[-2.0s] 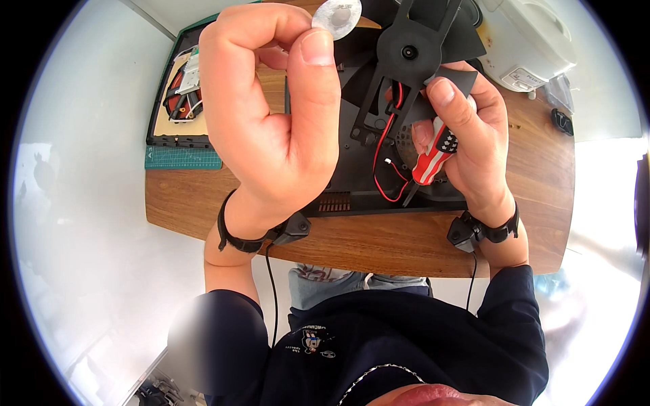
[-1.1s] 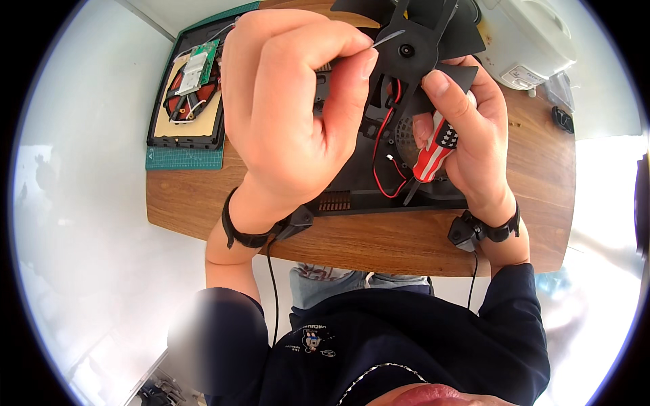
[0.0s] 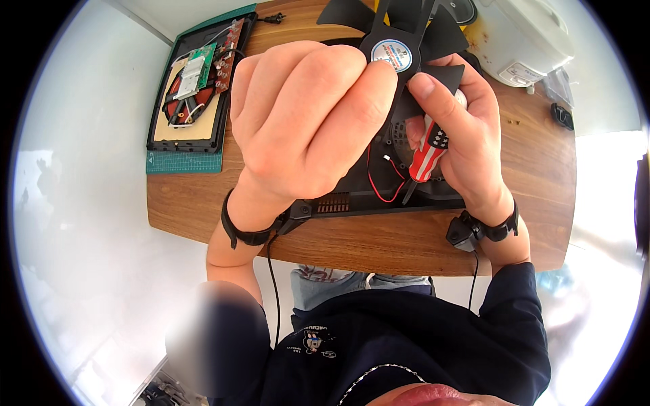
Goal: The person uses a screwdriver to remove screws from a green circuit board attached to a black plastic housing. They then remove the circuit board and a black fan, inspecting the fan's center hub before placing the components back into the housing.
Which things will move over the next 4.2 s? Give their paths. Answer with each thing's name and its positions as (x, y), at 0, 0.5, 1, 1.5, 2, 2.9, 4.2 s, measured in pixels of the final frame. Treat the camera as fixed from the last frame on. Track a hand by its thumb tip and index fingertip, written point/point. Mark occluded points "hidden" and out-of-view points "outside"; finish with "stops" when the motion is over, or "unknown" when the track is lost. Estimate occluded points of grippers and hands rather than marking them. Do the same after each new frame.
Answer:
round label sticker: (391, 55) (392, 55) (389, 57) (387, 58) (396, 53) (385, 69) (382, 71)
black cooling fan with bracket: (393, 55) (393, 55) (391, 57) (389, 58) (396, 53) (385, 67) (384, 69)
left hand: (359, 72)/(384, 68) (361, 68)/(385, 66) (363, 66)/(363, 59) (369, 66)/(343, 55) (354, 58)/(330, 42) (372, 58)/(331, 11) (354, 60)/(334, 17)

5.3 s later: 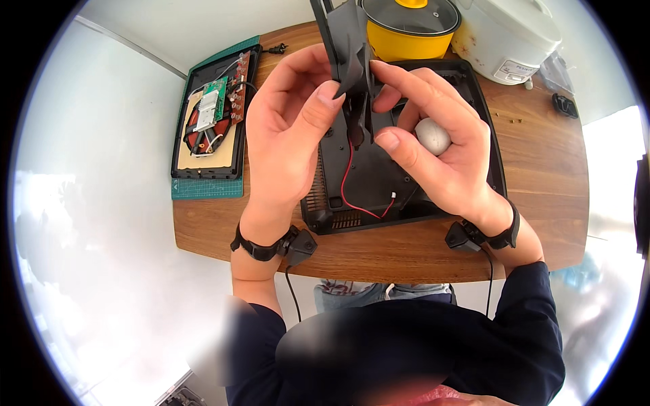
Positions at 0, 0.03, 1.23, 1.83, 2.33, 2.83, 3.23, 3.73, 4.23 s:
black cooling fan with bracket: (353, 71) (353, 71) (369, 81) (363, 89) (370, 96) (381, 105) (383, 104) (373, 79) (356, 59)
stars-and-stripes screwdriver: (433, 137) (434, 137) (449, 130) (464, 125) (442, 165) (442, 167) (445, 170) (442, 162) (440, 162)
left hand: (336, 90)/(333, 51) (333, 90)/(333, 51) (320, 89)/(357, 76) (314, 95)/(360, 81) (319, 98)/(370, 77) (327, 95)/(373, 80) (328, 94)/(376, 79) (325, 83)/(375, 85) (310, 79)/(354, 80)
right hand: (378, 140)/(375, 72) (380, 137)/(377, 72) (389, 122)/(393, 59) (401, 113)/(433, 38) (422, 75)/(394, 72) (440, 64)/(401, 81) (444, 61)/(404, 78) (423, 69)/(400, 61) (398, 87)/(397, 50)

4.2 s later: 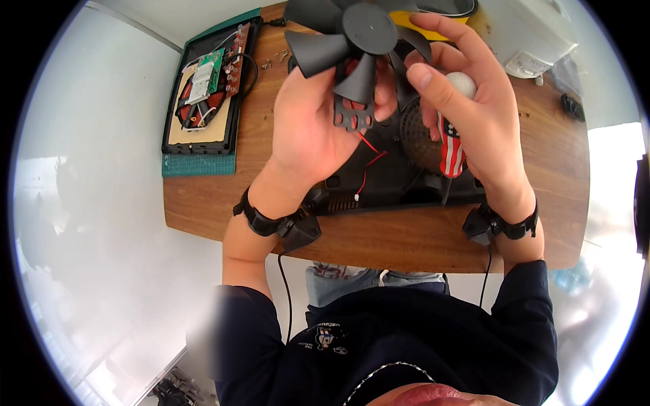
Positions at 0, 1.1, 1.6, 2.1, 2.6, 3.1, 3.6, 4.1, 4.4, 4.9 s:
round label sticker: hidden (395, 101) (468, 24) (452, 122) (434, 128) (397, 124) stops
black cooling fan with bracket: (369, 29) (403, 102) (468, 33) (449, 124) (433, 129) (397, 126) stops
stars-and-stripes screwdriver: (452, 148) (517, 182) (531, 154) (496, 202) (490, 209) (509, 197) (548, 147) (527, 111) (514, 122) (502, 128)
left hand: (315, 48)/(365, 51) (393, 104)/(420, 64) (340, 87)/(332, 51) (359, 115)/(354, 86) (394, 140)/(402, 112) (397, 169)/(405, 134) (388, 205)/(382, 189) (335, 212)/(333, 193) (335, 204)/(338, 184) (239, 63)/(234, 54)
right hand: (414, 63)/(413, 27) (456, 78)/(456, 58) (520, 52)/(503, 52) (485, 128)/(479, 135) (466, 152)/(462, 143) (491, 142)/(487, 127) (591, 104)/(581, 83) (575, 56)/(562, 33) (555, 65)/(535, 38) (529, 60)/(508, 42)

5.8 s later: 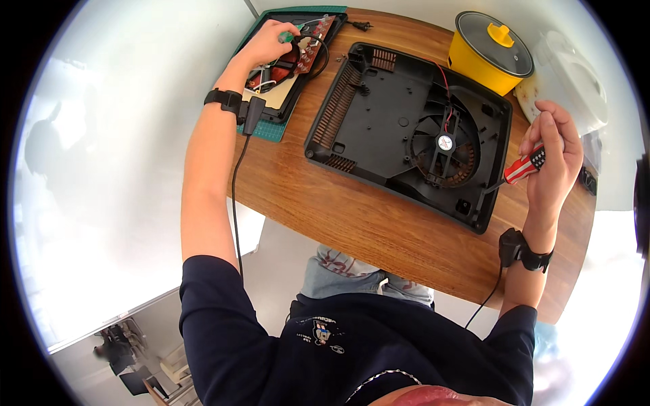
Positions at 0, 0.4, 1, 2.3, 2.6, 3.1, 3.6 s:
round label sticker: (445, 143) (445, 143) (445, 143) (445, 143) (445, 143) (449, 143) (440, 71)
black cooling fan with bracket: (445, 144) (445, 144) (445, 144) (445, 144) (445, 144) (446, 144) (435, 73)
stars-and-stripes screwdriver: (519, 170) (515, 170) (509, 172) (486, 139) (485, 146) (526, 152) hidden
green circuit board with heatsink: (286, 36) (283, 24) (368, 19) (455, 68) (436, 65) (285, 12) (251, 15)
left hand: (288, 45)/(296, 33) (287, 34)/(283, 12) (380, 30)/outside (435, 79)/(424, 50) (425, 71)/(412, 48) outside outside
right hand: (545, 115)/(534, 102) (538, 114)/(527, 102) (521, 111)/(510, 101) (484, 64)/(479, 53) (478, 68)/(473, 54) (467, 160)/(446, 149) (451, 85)/(435, 63)

